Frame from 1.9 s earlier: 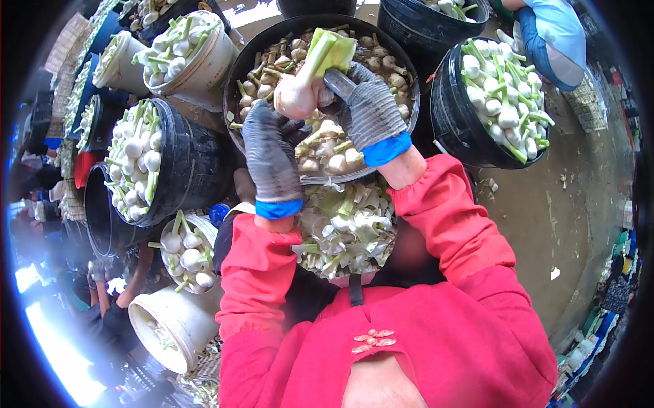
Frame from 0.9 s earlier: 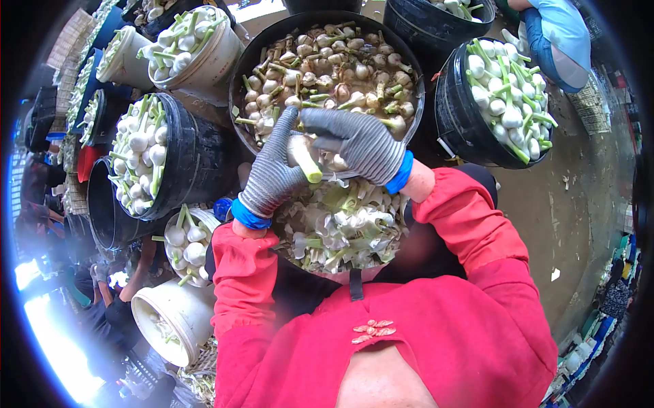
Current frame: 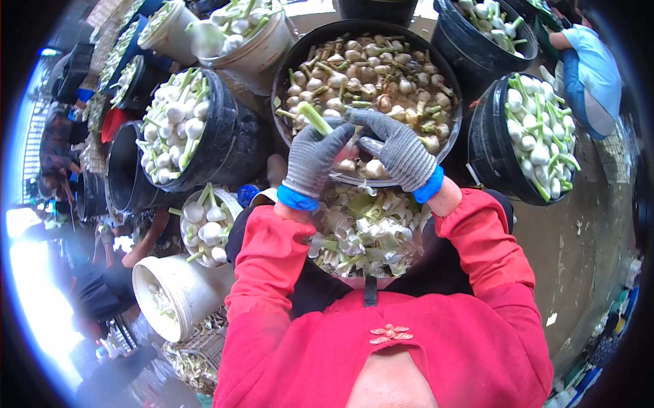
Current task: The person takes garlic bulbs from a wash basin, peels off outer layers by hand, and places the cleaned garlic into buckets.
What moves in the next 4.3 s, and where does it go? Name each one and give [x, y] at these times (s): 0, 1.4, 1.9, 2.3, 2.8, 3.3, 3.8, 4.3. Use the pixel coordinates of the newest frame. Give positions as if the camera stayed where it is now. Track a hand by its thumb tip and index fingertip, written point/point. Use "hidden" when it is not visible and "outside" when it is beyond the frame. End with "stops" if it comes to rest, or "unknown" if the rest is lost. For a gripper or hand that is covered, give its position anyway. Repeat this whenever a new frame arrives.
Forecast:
garlic bulb with green stalk: hidden hidden hidden [372, 125] [367, 125] [372, 114] [340, 117] [291, 132]
small metal peeling knife: [370, 146] hidden hidden [399, 109] [397, 115] [394, 122] [391, 130] hidden
left hand: [349, 132]/[348, 125] [354, 127]/[357, 113] [358, 127]/[357, 112] [383, 145]/[360, 106] [379, 139]/[364, 104] [349, 117]/[338, 90] [321, 106]/[320, 93] [258, 110]/[314, 107]
right hand: [360, 139]/[353, 115] [473, 41]/[472, 35] [409, 140]/[410, 134] [388, 103]/[379, 90] [378, 112]/[375, 98] [391, 109]/[382, 97] [374, 130]/[362, 118] [397, 153]/[386, 147]

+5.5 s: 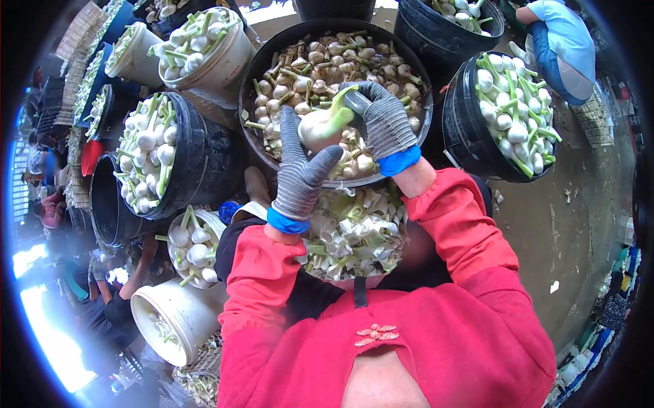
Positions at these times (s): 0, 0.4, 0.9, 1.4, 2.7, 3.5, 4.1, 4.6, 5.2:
garlic bulb with green stalk: [319, 130] [303, 132] [280, 134] [297, 133] [321, 142] [248, 132] [178, 284] [193, 259] [196, 253]
left hand: [337, 150]/[288, 111] [272, 121]/[294, 111] [245, 120]/[264, 108] [304, 128]/[291, 117] [309, 127]/[313, 119] [273, 129]/[248, 117] [170, 282]/[165, 278] [182, 253]/[167, 251] [249, 121]/[262, 111]
right hand: [350, 94]/[343, 92] [302, 172]/[300, 166] [327, 168]/[314, 143] [315, 136]/[307, 118] [332, 116]/[321, 101] [365, 222]/[344, 224] [337, 229]/[322, 221] [328, 230]/[316, 223] [338, 167]/[337, 156]

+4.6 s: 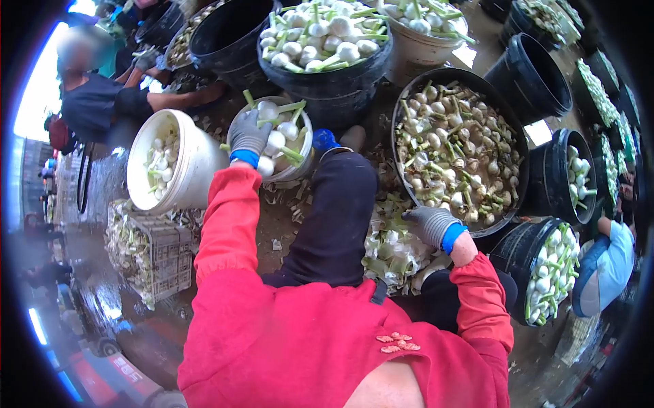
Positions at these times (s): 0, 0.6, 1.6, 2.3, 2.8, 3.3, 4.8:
garlic bulb with green stalk: [270, 141] [284, 142] stops
garlic bulb with long green stalk: hidden hidden [462, 154] [486, 147] [490, 153] [490, 158] [473, 154]
small metal peeling knife: hidden hidden [471, 167] [513, 162] [497, 168] [497, 168] [484, 168]
left hand: [267, 127]/[255, 111] [471, 122]/[474, 124] [469, 120]/[471, 116] [493, 154]/[481, 130] [498, 173]/[499, 131] [497, 176]/[499, 139] [482, 126]/[490, 149]
right hand: [414, 230]/[407, 217] [446, 198]/[449, 190] [466, 161]/[474, 144] [514, 154]/[516, 148] [499, 160]/[502, 147] [500, 160]/[503, 146] [480, 169]/[482, 154]

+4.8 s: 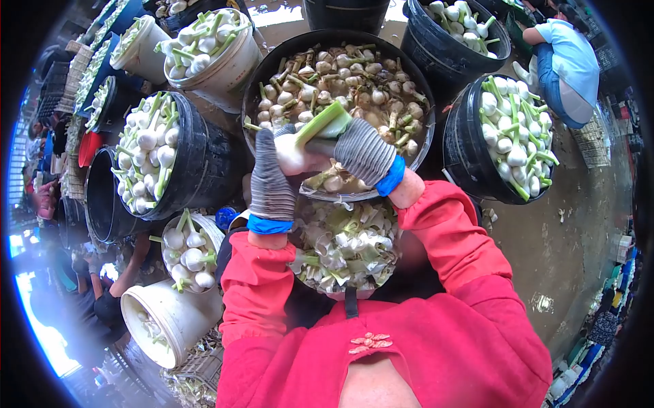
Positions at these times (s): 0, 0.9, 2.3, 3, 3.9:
garlic bulb with long green stalk: [291, 153] [287, 158] [298, 147] [275, 158] [308, 159]
small metal peeling knife: [321, 147] [311, 151] hidden hidden [341, 146]
left hand: [262, 129]/[307, 125] [267, 143]/[276, 134] [306, 141]/[287, 121] [221, 156]/[261, 123] [264, 141]/[291, 130]
right hand: [316, 153]/[306, 137] [300, 153]/[297, 143] [307, 178]/[303, 157] [354, 183]/[345, 169] [329, 140]/[318, 111]

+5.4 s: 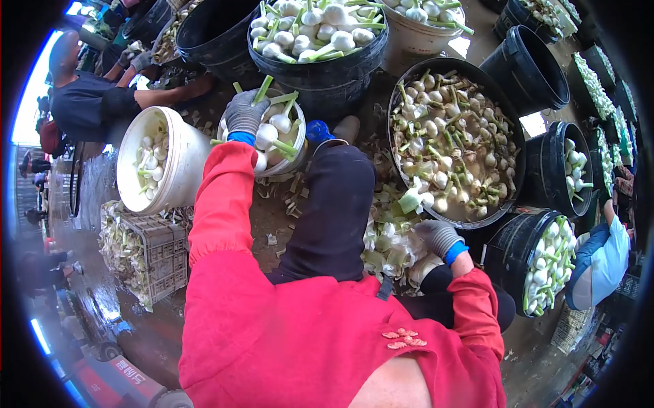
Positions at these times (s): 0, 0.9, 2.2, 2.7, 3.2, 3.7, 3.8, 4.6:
garlic bulb with pale stalk: hidden hidden [478, 161] [491, 157] [502, 148] [499, 150] [496, 149] [485, 159]
left hand: [268, 102]/[259, 93] [468, 94]/[477, 87] [482, 174]/[487, 146] [489, 175]/[499, 142] [502, 135]/[501, 130] [502, 123]/[502, 126] [491, 127]/[488, 126] [491, 123]/[489, 140]
right hand: [416, 233]/[417, 230] [405, 212]/[411, 195] [482, 162]/[482, 151] [501, 156]/[506, 143] [516, 156]/[514, 142] [516, 157]/[512, 150] [511, 158]/[509, 150] [508, 167]/[508, 160]

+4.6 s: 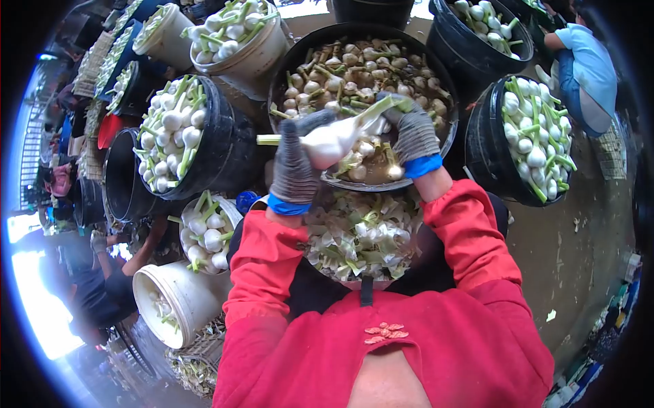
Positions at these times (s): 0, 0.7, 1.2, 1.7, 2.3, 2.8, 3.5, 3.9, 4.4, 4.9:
garlic bulb with pale stalk: [325, 145] [334, 142] [264, 134] [413, 137] hidden hidden hidden hidden hidden hidden
garlic bulb with short stalk: hidden hidden hidden hidden hidden [338, 121] [342, 118] [347, 123] [340, 122] [362, 139]
small metal peeling knife: hidden hidden hidden hidden hidden [364, 115] [373, 112] [370, 112] [369, 122] [396, 101]
left hand: [280, 121]/[326, 115] [309, 124]/[316, 120] [242, 117]/[272, 107] [354, 141]/[343, 119] [353, 132]/[343, 115] [357, 134]/[334, 108] [322, 105]/[339, 96] [356, 119]/[344, 98] [350, 125]/[341, 111] [358, 158]/[364, 113]
right hand: [385, 106]/[381, 98] [350, 135]/[349, 128] [349, 221]/[334, 203] [412, 119]/[414, 113] [386, 131]/[382, 122] [356, 110]/[348, 101] [363, 108]/[354, 95] [362, 105]/[355, 99] [363, 114]/[354, 106] [383, 105]/[378, 95]

